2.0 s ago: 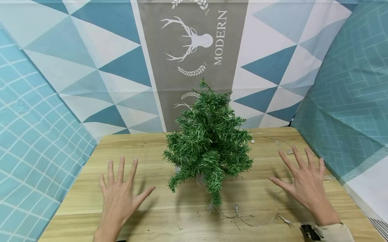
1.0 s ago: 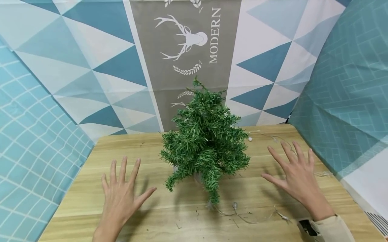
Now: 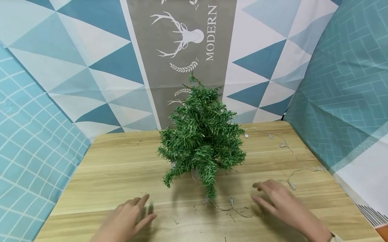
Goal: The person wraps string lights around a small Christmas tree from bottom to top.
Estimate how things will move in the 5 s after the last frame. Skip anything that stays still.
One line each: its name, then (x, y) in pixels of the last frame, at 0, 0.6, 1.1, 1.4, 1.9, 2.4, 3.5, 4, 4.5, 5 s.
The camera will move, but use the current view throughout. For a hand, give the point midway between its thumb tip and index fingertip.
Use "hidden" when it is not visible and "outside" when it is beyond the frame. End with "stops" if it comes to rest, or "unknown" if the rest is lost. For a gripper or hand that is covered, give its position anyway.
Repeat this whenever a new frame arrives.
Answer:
string lights with small white bulbs: (292, 185) (272, 188) (275, 196) (272, 195) (247, 194) (246, 199) (253, 170) (263, 156) (263, 155) (266, 151)
left hand: (149, 208) (192, 231) (217, 229) (228, 221) (239, 213) (223, 218) (196, 187) (195, 179) (198, 182) (196, 175)
right hand: (251, 193) (246, 216) (245, 212) (247, 206) (243, 203) (249, 199) (266, 174) (272, 163) (275, 159) (274, 149)

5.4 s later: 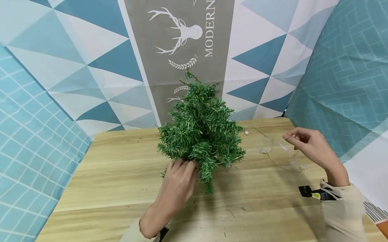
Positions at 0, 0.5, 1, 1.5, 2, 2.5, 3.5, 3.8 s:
string lights with small white bulbs: (273, 147) (273, 141) (276, 141) (274, 121) (270, 106) (270, 100) (245, 75) (234, 64)
left hand: (194, 170) (193, 170) (193, 168) (195, 171) (175, 164) (144, 100) (163, 21) (170, 15)
right hand: (284, 139) (292, 129) (298, 124) (288, 107) (283, 89) (281, 67) (245, 24) (222, 27)

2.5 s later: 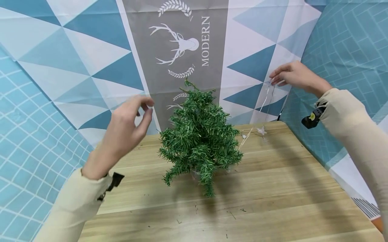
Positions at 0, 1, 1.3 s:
string lights with small white bulbs: (263, 104) (239, 82) (228, 72)
left hand: (148, 106) (163, 36) (170, 31)
right hand: (272, 74) (236, 37) (216, 40)

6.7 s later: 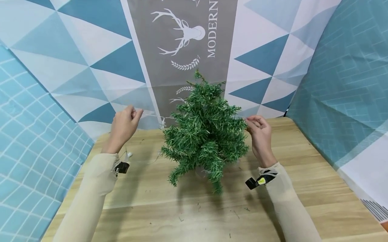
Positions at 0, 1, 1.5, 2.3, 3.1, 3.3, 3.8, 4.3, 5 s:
string lights with small white bulbs: (162, 122) (165, 116) (146, 131) (151, 161) (170, 180) (174, 184) (184, 195) (201, 198) (220, 187)
left hand: (133, 114) (133, 109) (108, 128) (110, 168) (166, 179) (175, 178) (186, 181) (178, 184) (183, 179)
right hand: (244, 119) (247, 114) (243, 128) (264, 123) (204, 182) (187, 191) (181, 201) (200, 197) (227, 196)

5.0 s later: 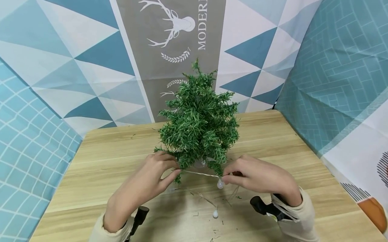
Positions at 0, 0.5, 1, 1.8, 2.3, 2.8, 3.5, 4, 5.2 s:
string lights with small white bulbs: (212, 177) (219, 172) (220, 161) (247, 135) (245, 133) (251, 127) (255, 119) (265, 109) (240, 78)
left hand: (176, 171) (176, 171) (174, 162) (173, 150) (170, 147) (179, 153) (166, 164) (145, 159) (137, 69)
right hand: (219, 185) (228, 179) (236, 169) (261, 125) (279, 113) (286, 102) (291, 85) (286, 79) (245, 40)

